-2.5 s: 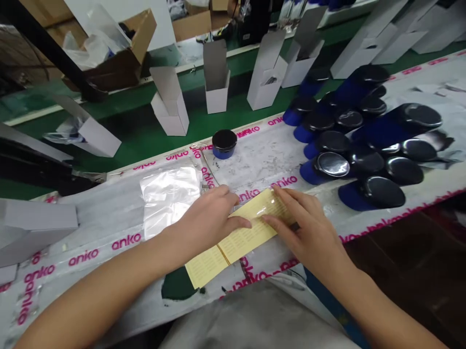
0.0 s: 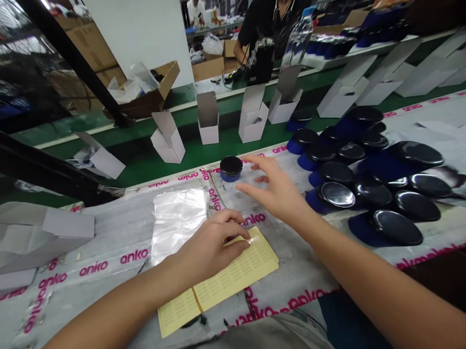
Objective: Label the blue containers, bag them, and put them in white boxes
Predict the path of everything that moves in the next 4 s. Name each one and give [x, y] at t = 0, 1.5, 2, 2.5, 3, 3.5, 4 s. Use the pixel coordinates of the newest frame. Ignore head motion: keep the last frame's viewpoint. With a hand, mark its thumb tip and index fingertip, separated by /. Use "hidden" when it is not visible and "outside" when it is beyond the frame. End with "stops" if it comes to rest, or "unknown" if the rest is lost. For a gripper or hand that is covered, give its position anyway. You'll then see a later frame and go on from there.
blue container with black top: [231, 169] [223, 211] [221, 212] [223, 214] [216, 187] stops
clear plastic bag: [178, 221] [178, 221] [178, 221] [178, 221] [177, 228] [168, 223] [202, 227]
left hand: [249, 245]/[254, 246] [227, 219]/[231, 198] [227, 217]/[236, 197] [228, 218]/[238, 200] [172, 204]/[171, 201] [169, 179]/[172, 177] [213, 198]/[211, 200]
right hand: [239, 184]/[239, 161] [229, 212]/[230, 218] [232, 212]/[231, 217] [231, 204]/[239, 198] [204, 226]/[188, 223] [208, 209]/[192, 201] [210, 199]/[198, 197]

